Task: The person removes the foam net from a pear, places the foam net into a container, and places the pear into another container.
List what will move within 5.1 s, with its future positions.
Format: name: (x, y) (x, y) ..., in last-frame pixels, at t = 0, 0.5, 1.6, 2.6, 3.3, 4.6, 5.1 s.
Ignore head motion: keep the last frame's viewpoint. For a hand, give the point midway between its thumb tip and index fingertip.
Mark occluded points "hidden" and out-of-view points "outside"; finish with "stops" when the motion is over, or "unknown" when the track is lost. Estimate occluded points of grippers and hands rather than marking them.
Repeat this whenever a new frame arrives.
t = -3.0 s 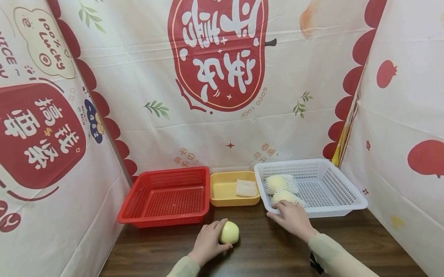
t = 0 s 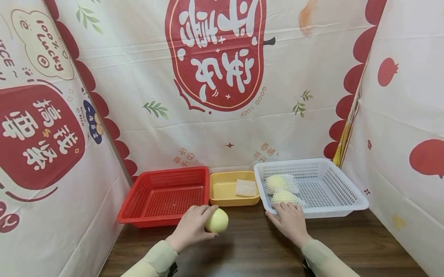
yellow pear: (217, 221) (209, 211) (194, 194) (192, 191) (192, 198) (194, 201) (194, 201)
left hand: (224, 221) (216, 211) (202, 195) (200, 191) (200, 198) stops

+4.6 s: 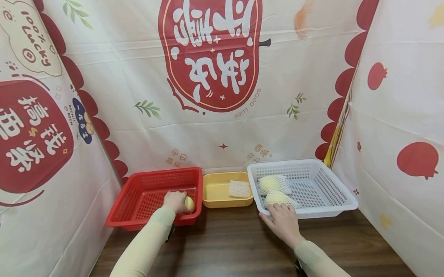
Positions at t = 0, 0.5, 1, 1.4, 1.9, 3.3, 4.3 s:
left hand: (195, 204) (195, 203) (198, 202) (199, 202) (201, 198) (205, 216) (203, 216)

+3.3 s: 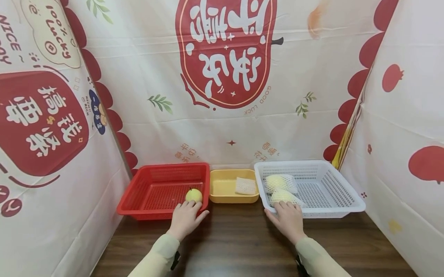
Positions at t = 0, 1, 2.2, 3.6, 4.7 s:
white foam net: (289, 198) (289, 198) (289, 198) (282, 200) (279, 198)
right hand: (277, 210) (276, 209) (276, 206) (285, 193) (286, 197)

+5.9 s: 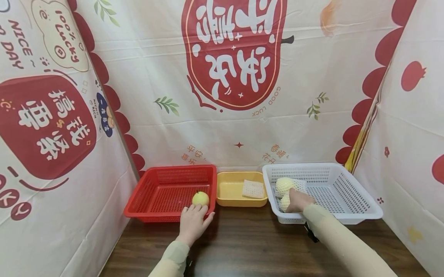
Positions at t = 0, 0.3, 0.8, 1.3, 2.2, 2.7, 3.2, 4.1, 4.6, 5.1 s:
yellow pear: (289, 202) (289, 202) (290, 201) (290, 199) (289, 197) (289, 194) (288, 192) (286, 189) (283, 186) (277, 186)
white foam net: (287, 203) (287, 202) (287, 202) (289, 200) (288, 198) (288, 195) (287, 193) (284, 190) (282, 187) (276, 187)
right hand: (297, 206) (296, 204) (298, 204) (298, 200) (297, 198) (297, 196) (297, 195) (293, 191) (289, 188) (283, 188)

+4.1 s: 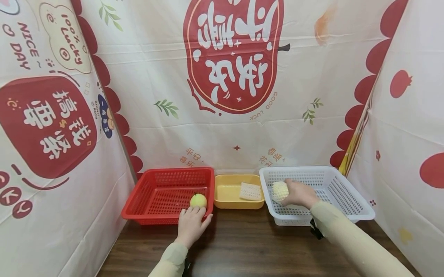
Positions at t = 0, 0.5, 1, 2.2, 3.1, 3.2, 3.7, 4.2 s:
yellow pear: (282, 191) (280, 188) (274, 187) (258, 193) (248, 201) (247, 202) (243, 210) (242, 218)
white foam net: (281, 192) (279, 188) (273, 188) (256, 194) (247, 203) (245, 204) (242, 211) (241, 220)
right hand: (290, 192) (285, 189) (279, 189) (264, 194) (255, 201) (254, 202) (250, 210) (250, 219)

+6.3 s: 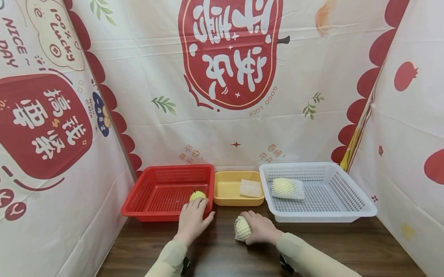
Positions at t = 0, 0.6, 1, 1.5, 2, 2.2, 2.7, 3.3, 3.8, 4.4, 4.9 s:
white foam net: (242, 229) (243, 229) (244, 229) (248, 229) (250, 228) stops
left hand: (219, 206) (242, 223) (246, 227) (252, 227) (254, 226) (256, 227) (257, 227) (256, 226) (254, 228) stops
right hand: (251, 228) (252, 228) (252, 229) (254, 228) (255, 227) (256, 227) (257, 227) (258, 226) stops

